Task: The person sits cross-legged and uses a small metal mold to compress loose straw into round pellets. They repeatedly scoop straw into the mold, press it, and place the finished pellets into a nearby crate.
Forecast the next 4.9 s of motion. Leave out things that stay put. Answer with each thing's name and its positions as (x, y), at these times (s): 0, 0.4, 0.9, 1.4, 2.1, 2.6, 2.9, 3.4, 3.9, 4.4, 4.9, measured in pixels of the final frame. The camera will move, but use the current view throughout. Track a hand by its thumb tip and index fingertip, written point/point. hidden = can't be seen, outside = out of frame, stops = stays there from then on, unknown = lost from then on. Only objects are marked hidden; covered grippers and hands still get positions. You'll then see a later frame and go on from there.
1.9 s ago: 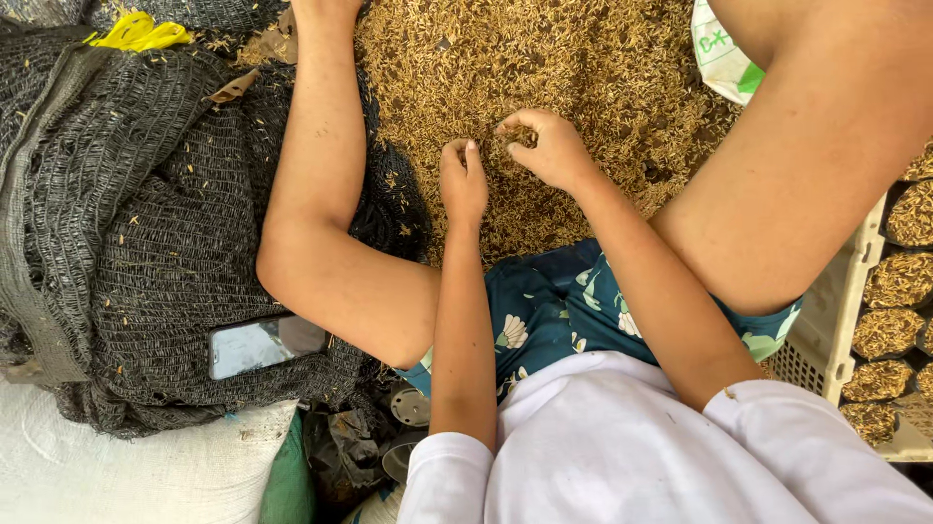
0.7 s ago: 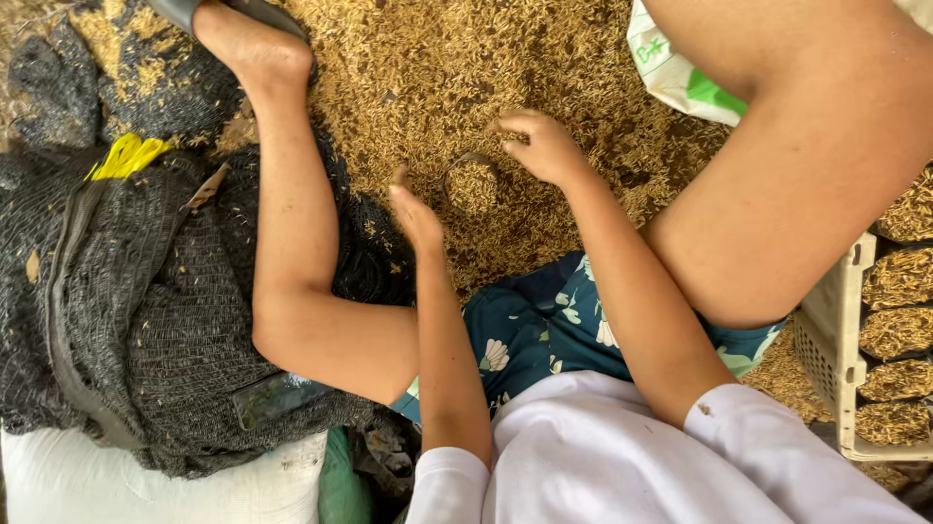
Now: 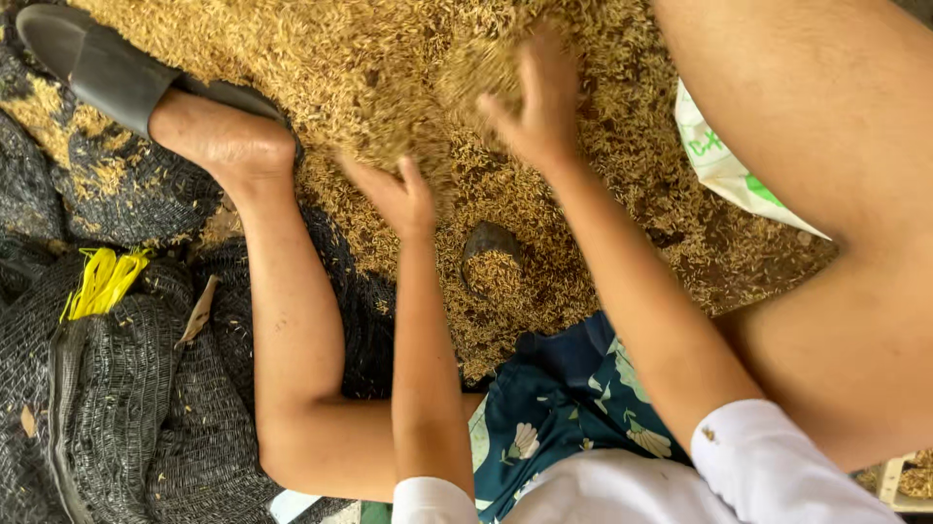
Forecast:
small black plastic seedling bag: (493, 262) (493, 262) (493, 262) (493, 262) (492, 254) (539, 265) (813, 349) outside outside hidden hidden
left hand: (402, 145)/(339, 135) (428, 140)/(406, 140) (443, 125)/(422, 102) (445, 178)/(436, 167) (430, 180)/(422, 158) (276, 102)/(274, 56) (323, 178)/(343, 131) (294, 204)/(321, 171) (359, 200)/(372, 184) (446, 210)/(415, 218) (413, 215)/(368, 225)
right hand: (469, 96)/(494, 44) (439, 146)/(444, 131) (504, 107)/(509, 83) (485, 219)/(491, 149) (461, 228)/(496, 137) (496, 171)/(495, 80) unknown

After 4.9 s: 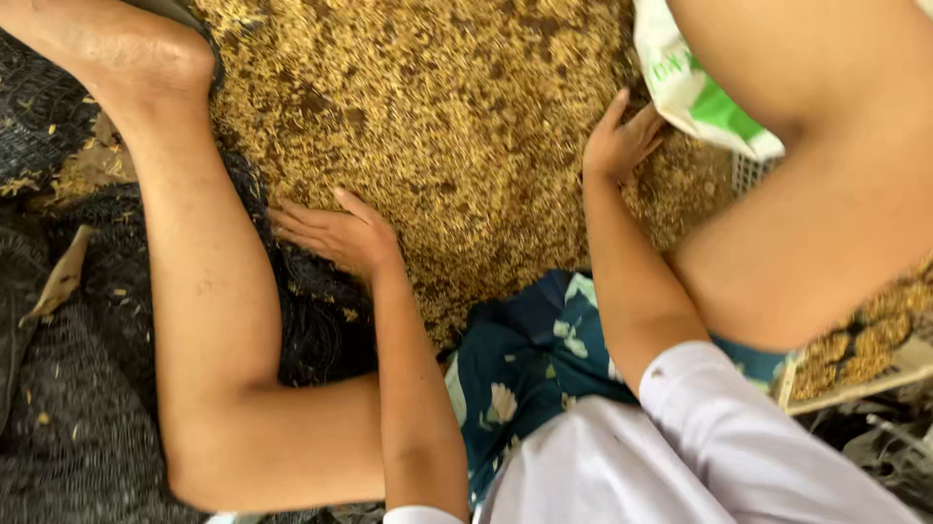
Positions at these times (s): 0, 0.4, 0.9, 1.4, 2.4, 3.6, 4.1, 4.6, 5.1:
left hand: (337, 189)/(280, 200) (386, 168)/(357, 155) (427, 254)/(406, 258) (462, 213)/(465, 207) (438, 209)/(438, 221) (389, 210)/(351, 215) (347, 155)/(322, 128) (352, 170)/(345, 154) (369, 177)/(364, 161)
right hand: (623, 79)/(673, 76) (459, 127)/(455, 107) (582, 180)/(592, 175) (512, 195)/(497, 182) (481, 232)/(494, 229) (466, 178)/(481, 153) (475, 121)/(491, 97) (451, 119)/(440, 95) (432, 162)/(426, 160)

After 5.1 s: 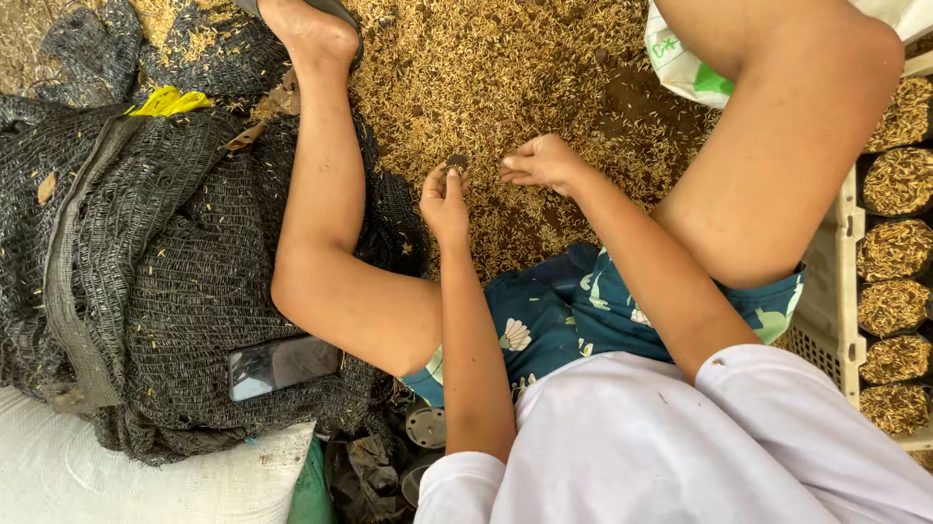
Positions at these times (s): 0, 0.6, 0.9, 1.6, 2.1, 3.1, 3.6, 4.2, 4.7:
left hand: (451, 165)/(450, 155) (486, 166)/(474, 151) (458, 165)/(441, 155) (472, 168)/(455, 168) (427, 134)/(390, 125) (469, 118)/(468, 129) (453, 143)/(415, 136) (450, 188)/(441, 167) (493, 166)/(474, 173)
right hand: (502, 161)/(499, 163) (529, 89)/(534, 96) unknown

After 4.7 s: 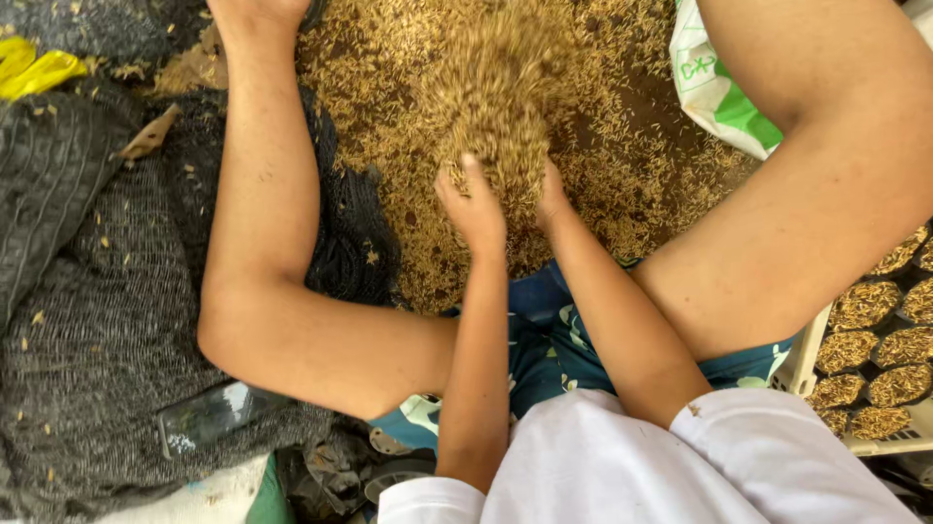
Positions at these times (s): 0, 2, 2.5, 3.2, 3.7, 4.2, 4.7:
right hand: (535, 132)/(523, 142) (594, 92)/(598, 78) (600, 79)/(611, 70) (608, 84)/(608, 73) (608, 91)/(608, 79) (586, 96)/(594, 80) (618, 36)/(632, 28)

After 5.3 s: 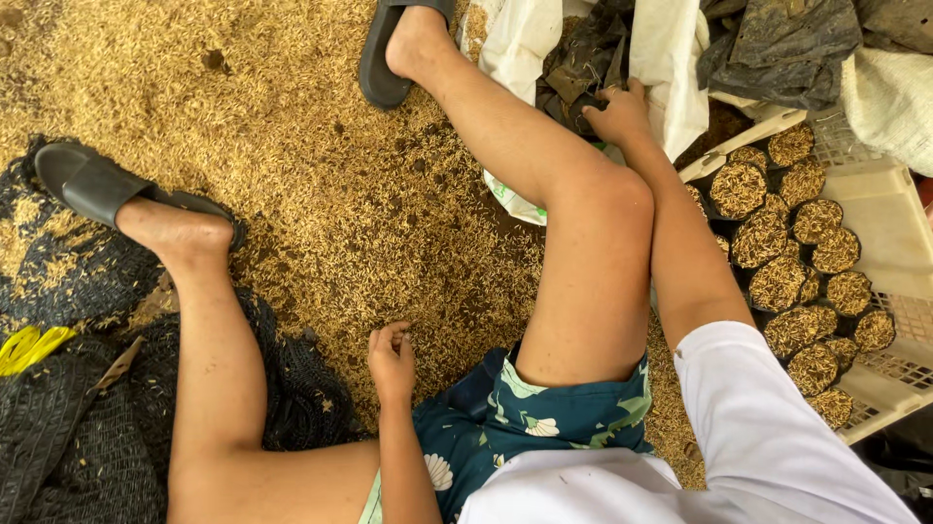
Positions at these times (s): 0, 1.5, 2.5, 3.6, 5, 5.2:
small black plastic seedling bag: hidden (415, 281) (370, 331) (412, 304) (393, 308) (400, 297)
left hand: (408, 337)/(406, 323) (388, 313)/(381, 296) (367, 340)/(371, 331) (398, 325)/(384, 289) (379, 318)/(372, 293) (384, 315)/(376, 288)
right hand: (575, 103)/(597, 81) (407, 227)/(413, 227) (408, 271)/(399, 278) (399, 278)/(408, 260) (398, 310)/(388, 287) (409, 310)/(401, 307)

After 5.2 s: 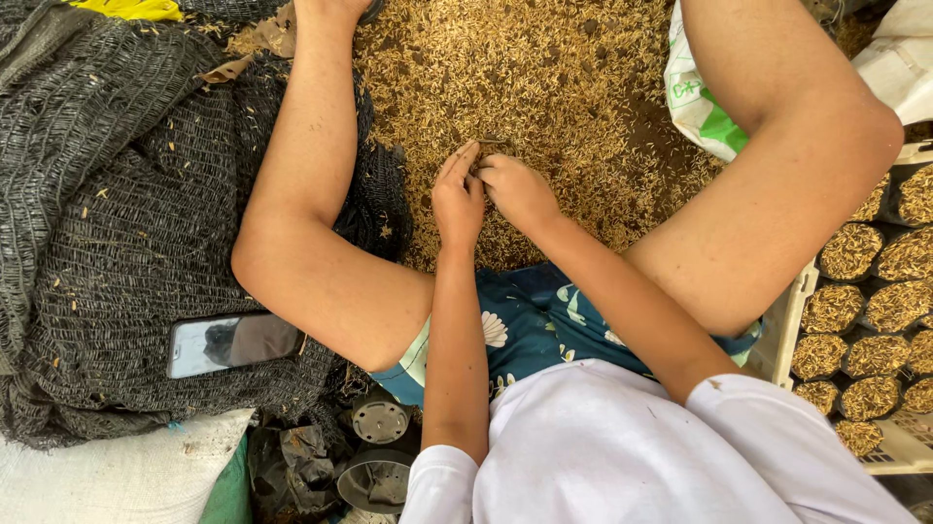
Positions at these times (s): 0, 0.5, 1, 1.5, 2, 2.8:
left hand: (470, 176)/(476, 143) (482, 164)/(465, 138) (474, 158)/(476, 143) (357, 219)/(347, 205) (175, 344)/(153, 367) (273, 285)/(190, 367)
right hand: (491, 186)/(483, 179) (519, 211)/(546, 179) (512, 207)/(524, 194) (545, 118)/(553, 93) (543, 130)/(537, 104) (554, 144)/(550, 102)

